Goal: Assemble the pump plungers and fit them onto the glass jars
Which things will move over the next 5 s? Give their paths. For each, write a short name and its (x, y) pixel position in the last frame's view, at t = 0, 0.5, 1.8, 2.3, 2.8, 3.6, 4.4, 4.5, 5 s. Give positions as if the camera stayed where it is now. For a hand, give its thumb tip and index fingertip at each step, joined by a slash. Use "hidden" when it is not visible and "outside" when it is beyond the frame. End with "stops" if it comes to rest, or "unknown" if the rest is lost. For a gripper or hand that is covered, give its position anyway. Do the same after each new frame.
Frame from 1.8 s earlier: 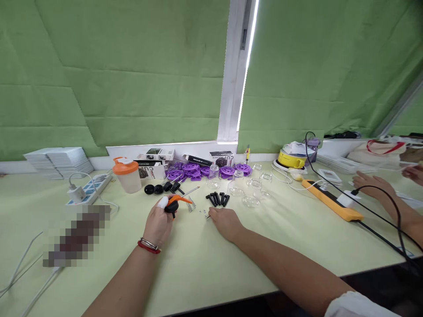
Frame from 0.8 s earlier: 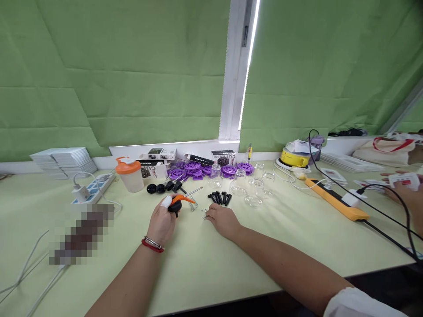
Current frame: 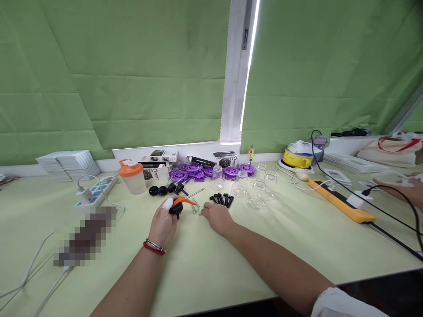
black pump head with orange lever and metal rod: (178, 206) (178, 207) (201, 223) (200, 223) (202, 230) (193, 211) (186, 208) stops
black plastic nozzle tube: (230, 201) (230, 201) (230, 201) (230, 201) (230, 201) (232, 202) (207, 214) (205, 215) (203, 214)
left hand: (173, 197)/(180, 197) (172, 197)/(180, 197) (202, 209)/(206, 211) (197, 206)/(205, 207) (209, 225)/(213, 217) (197, 206)/(197, 206) (190, 203)/(191, 201) (191, 204)/(192, 202) (187, 201)/(190, 204)
right hand: (207, 214)/(204, 216) (212, 215)/(208, 219) (201, 210)/(198, 206) (199, 228)/(192, 221) (200, 232)/(195, 225) (234, 202)/(235, 201) (210, 218)/(207, 218) (209, 218)/(206, 218) (207, 216)/(203, 217)

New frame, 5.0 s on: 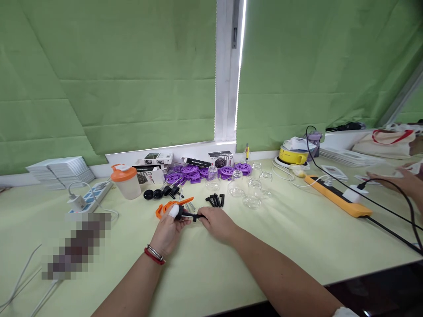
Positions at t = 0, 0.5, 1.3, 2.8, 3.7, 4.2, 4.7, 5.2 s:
black pump head with orange lever and metal rod: (178, 211) (179, 210) (178, 211) (181, 211) (190, 209) (191, 214) (191, 218) (188, 232)
black plastic nozzle tube: (198, 217) (197, 216) (194, 218) (190, 223) (200, 233) (199, 235) (198, 238) hidden
left hand: (180, 205)/(184, 207) (182, 207)/(184, 203) (188, 215)/(184, 207) (181, 210)/(179, 197) (203, 240)/(184, 194) (203, 238)/(193, 195) (204, 244)/(192, 197) (182, 211)/(196, 210)
right hand: (201, 218)/(198, 219) (201, 218)/(198, 219) (198, 221)/(195, 220) (192, 228)/(184, 221) (193, 222)/(191, 221) (194, 222)/(193, 214) (196, 226)/(189, 209) (203, 211)/(199, 212)

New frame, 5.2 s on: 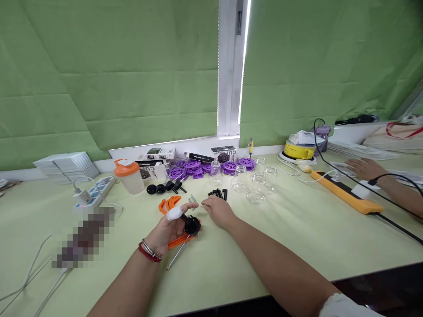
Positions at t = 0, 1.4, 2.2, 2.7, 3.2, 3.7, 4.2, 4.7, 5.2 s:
left hand: (184, 206)/(199, 205) (194, 211)/(206, 216) (197, 214)/(203, 218) (198, 215)/(201, 222) (197, 214)/(205, 221) stops
right hand: (206, 206)/(201, 207) (197, 216)/(195, 215) (195, 224)/(194, 220) (194, 226)/(195, 221) (194, 225)/(195, 221) (194, 223)/(194, 221) (194, 225)/(194, 221) (194, 228)/(195, 221) (195, 229)/(192, 220)

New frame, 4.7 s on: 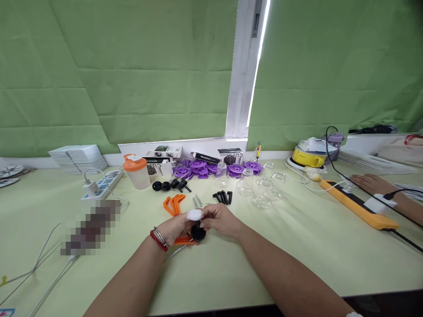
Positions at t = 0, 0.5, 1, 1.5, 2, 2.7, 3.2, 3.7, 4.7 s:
left hand: (202, 214)/(212, 218) (201, 214)/(212, 219) (204, 215)/(207, 222) (202, 214)/(210, 220) (202, 212)/(207, 225) (202, 211)/(204, 226) (201, 212)/(209, 222) (200, 212)/(205, 225) (199, 209)/(209, 226)

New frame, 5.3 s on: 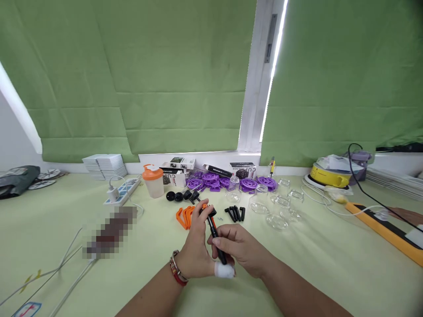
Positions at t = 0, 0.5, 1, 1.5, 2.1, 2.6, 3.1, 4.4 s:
black pump head with orange lever and metal rod: (211, 217) (208, 191) stops
black plastic nozzle tube: (221, 254) (214, 196) (214, 200) (217, 202) (220, 204) stops
black pump head with metal rod: (194, 195) (194, 195) (194, 195) (195, 196) (185, 210) (163, 209) (164, 208) (185, 217)
orange plastic lever: hidden hidden hidden hidden (188, 224) (188, 224) (180, 212) (218, 218)
left hand: (229, 268)/(214, 206) (193, 211)/(179, 202) (191, 213)/(180, 203) (186, 214)/(175, 203) (185, 205)/(180, 200) (160, 203)/(157, 203) (160, 201)/(158, 202) (188, 205)/(186, 203)
right hand: (213, 240)/(213, 251) (221, 200)/(219, 201) (221, 202)/(219, 201) (199, 202)/(203, 203) (193, 213)/(195, 214) (178, 228)/(182, 224) (183, 228)/(181, 226) (224, 229)/(221, 226)

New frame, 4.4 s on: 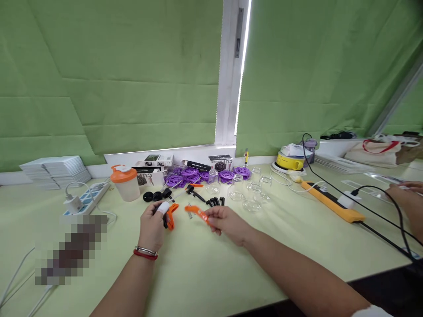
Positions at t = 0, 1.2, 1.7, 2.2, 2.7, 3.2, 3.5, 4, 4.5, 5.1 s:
black pump head with metal rod: (165, 217) (194, 228) (165, 212) (162, 214) (164, 214) (168, 215) (166, 214) (173, 216) (188, 222) (199, 230)
orange plastic lever: (198, 212) (204, 225) (175, 205) (173, 206) (174, 206) (178, 207) (175, 206) (183, 208) (197, 217) (209, 228)
small metal spring: hidden (189, 210) (189, 210) (187, 217) (184, 224) (185, 218) (180, 213) (182, 259) (186, 252) (197, 213)
left hand: (167, 205)/(165, 203) (192, 214)/(198, 214) (160, 205)/(164, 202) (158, 206)/(162, 203) (161, 206)/(165, 203) (164, 207)/(168, 204) (163, 206)/(166, 203) (170, 205)/(175, 204) (185, 209)/(191, 212) (196, 216)/(201, 221)
right hand: (205, 221)/(203, 220) (208, 227)/(207, 230) (197, 220)/(192, 220) (189, 223)/(189, 222) (192, 240)/(194, 242) (193, 228)/(193, 230) (185, 224)/(187, 226) (196, 292)/(199, 288) (187, 292)/(188, 291) (197, 207)/(196, 206)

